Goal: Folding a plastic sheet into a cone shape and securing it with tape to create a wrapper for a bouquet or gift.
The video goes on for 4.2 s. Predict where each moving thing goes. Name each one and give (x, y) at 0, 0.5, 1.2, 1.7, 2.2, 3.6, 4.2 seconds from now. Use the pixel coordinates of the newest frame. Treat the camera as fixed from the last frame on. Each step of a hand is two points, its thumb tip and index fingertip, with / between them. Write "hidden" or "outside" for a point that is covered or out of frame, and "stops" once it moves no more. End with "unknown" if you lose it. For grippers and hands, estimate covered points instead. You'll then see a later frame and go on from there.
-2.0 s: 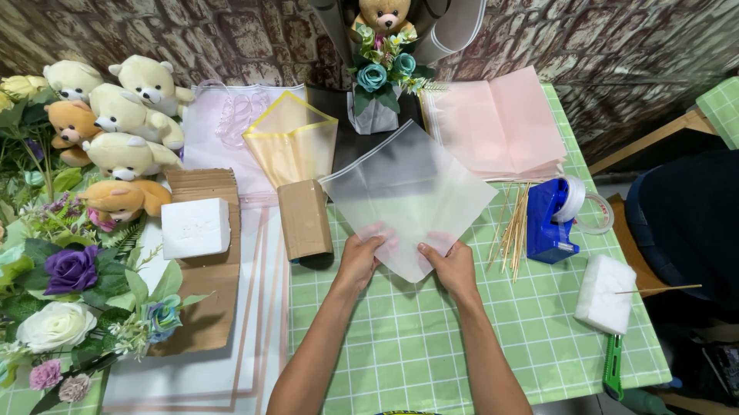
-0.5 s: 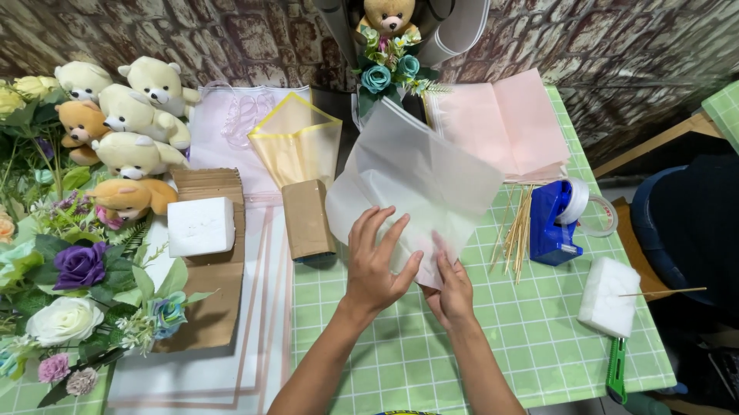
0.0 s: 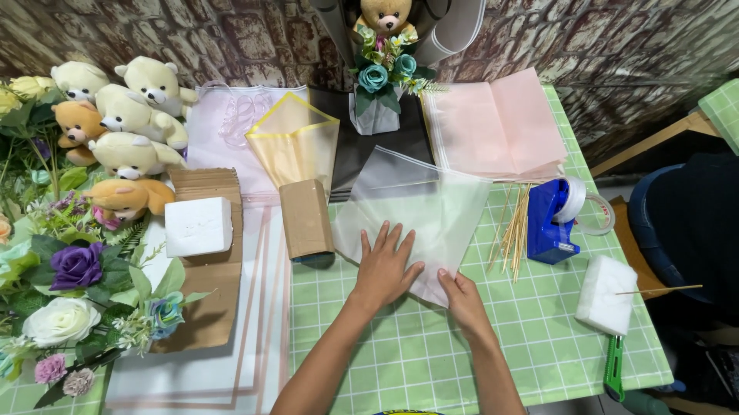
translucent white plastic sheet: (413, 222) (412, 222) (410, 222) (401, 218) (398, 218) (390, 217) (392, 213)
folded brown cardboard box: (306, 219) (306, 219) (279, 204) (280, 216) stops
yellow-edged peach cone wrapper: (293, 141) (293, 141) (266, 138) stops
left hand: (424, 262)/(414, 234) (357, 218)/(327, 190) (301, 221)/(271, 197) (360, 238)/(325, 237) (336, 233)/(318, 205) (354, 246)/(342, 232) (365, 232)/(349, 228)
right hand: (438, 267)/(427, 273) (444, 262)/(448, 252) (444, 261)/(449, 253) (423, 264)/(437, 243) (412, 269)/(424, 248) (405, 261)/(427, 236) (383, 283)/(379, 274)

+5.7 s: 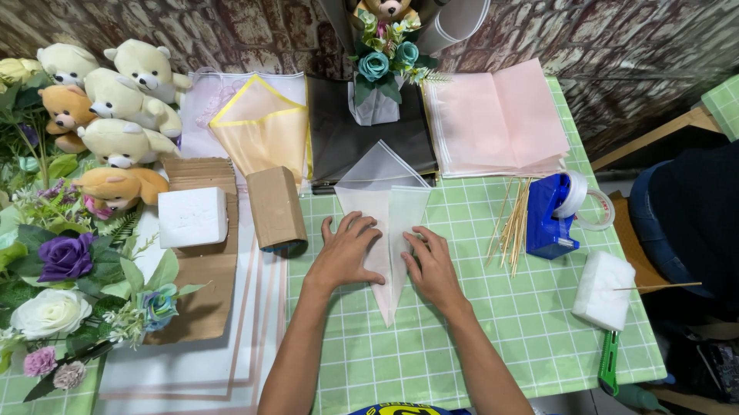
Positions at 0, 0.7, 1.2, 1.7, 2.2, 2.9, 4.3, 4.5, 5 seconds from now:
left hand: (384, 285)/(380, 238) (393, 272)/(383, 224) (391, 270)/(380, 223) (390, 271)/(378, 225) (390, 272)/(379, 223) (391, 273)/(376, 222) (390, 277)/(374, 223) (390, 277)/(375, 223) (392, 275)/(361, 225)
right hand: (403, 252)/(404, 234) (395, 253)/(393, 232) (389, 247)/(390, 228) (384, 249)/(388, 224) (385, 249)/(387, 221) (385, 249)/(388, 221) (378, 246)/(382, 235) (374, 245)/(379, 229) (375, 246)/(369, 227)

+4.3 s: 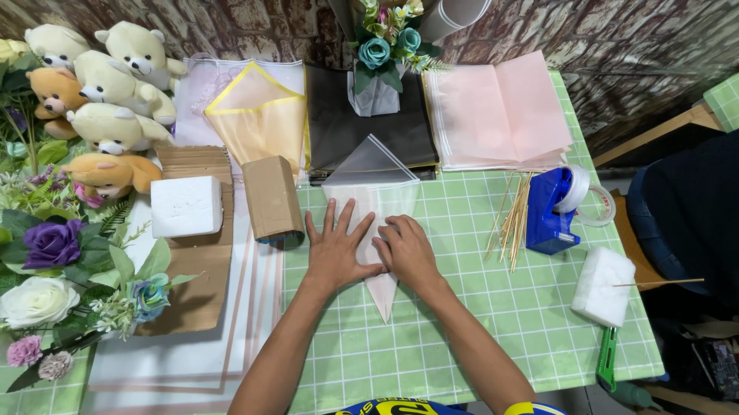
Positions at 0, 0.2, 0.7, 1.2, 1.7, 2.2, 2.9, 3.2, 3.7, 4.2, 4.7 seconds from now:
left hand: (388, 271)/(372, 216) (388, 271)/(373, 216) (389, 269)/(358, 218) (359, 262)/(350, 248) (360, 262)/(349, 242) (360, 261)/(338, 226) (348, 233)/(343, 230) (353, 233)/(342, 225) (348, 236)/(341, 226) (357, 262)/(342, 238) (367, 274)/(353, 247)
right hand: (375, 240)/(380, 229) (372, 238)/(377, 222) (372, 240)/(367, 220) stops

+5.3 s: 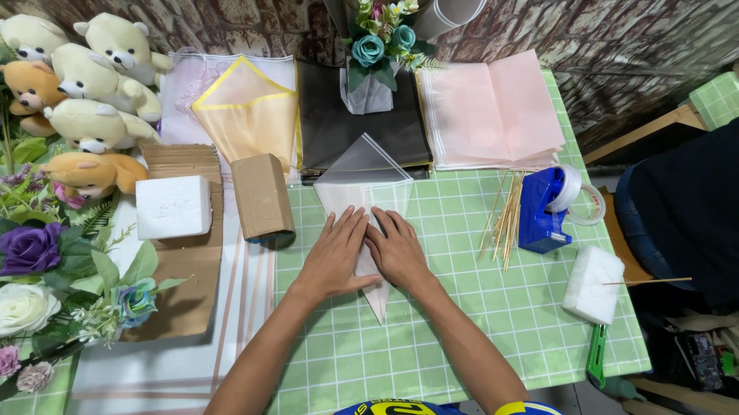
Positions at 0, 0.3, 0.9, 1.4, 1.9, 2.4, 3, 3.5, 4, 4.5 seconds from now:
small piece of clear tape: hidden hidden hidden hidden (558, 227) (558, 234) (551, 245) (541, 250) (408, 218) (362, 196)
right hand: (367, 241)/(362, 224) (367, 240)/(369, 221) (389, 234)/(390, 214) (570, 225)/(574, 226) (570, 222)/(568, 226) (565, 229)/(581, 234) (551, 247)/(553, 246) (543, 252)/(546, 250) (410, 217)/(410, 214) (358, 198)/(363, 195)

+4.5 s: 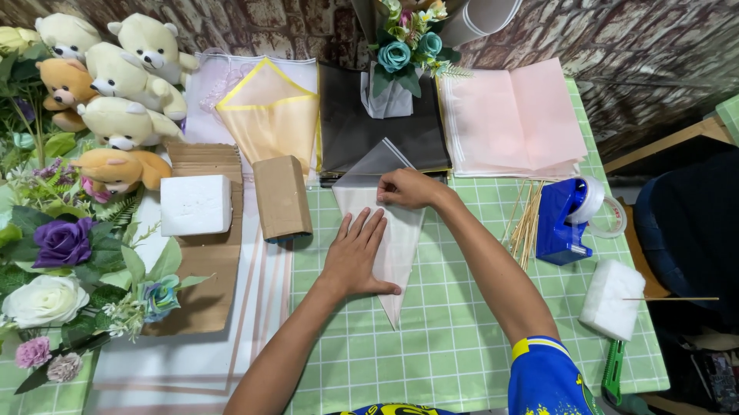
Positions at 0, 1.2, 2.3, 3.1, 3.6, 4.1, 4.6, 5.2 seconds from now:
small piece of clear tape: hidden hidden hidden (576, 239) (580, 242) (580, 249) (569, 258) (558, 264)
right hand: (377, 201)/(382, 199) (379, 196)/(388, 188) (388, 212)/(379, 210) (585, 238)/(583, 243) (591, 238)/(587, 241) (585, 250)/(602, 255) (569, 258)/(572, 257) (559, 265)/(562, 264)

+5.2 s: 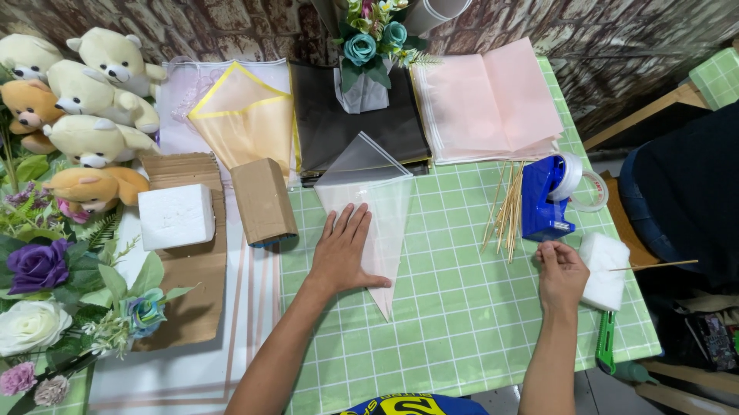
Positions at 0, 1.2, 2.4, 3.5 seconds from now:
small piece of clear tape: (544, 242) (369, 256) stops
right hand: (545, 243)/(548, 242) (371, 261)/(379, 259) (370, 260)/(391, 250) (393, 269)/(373, 256)

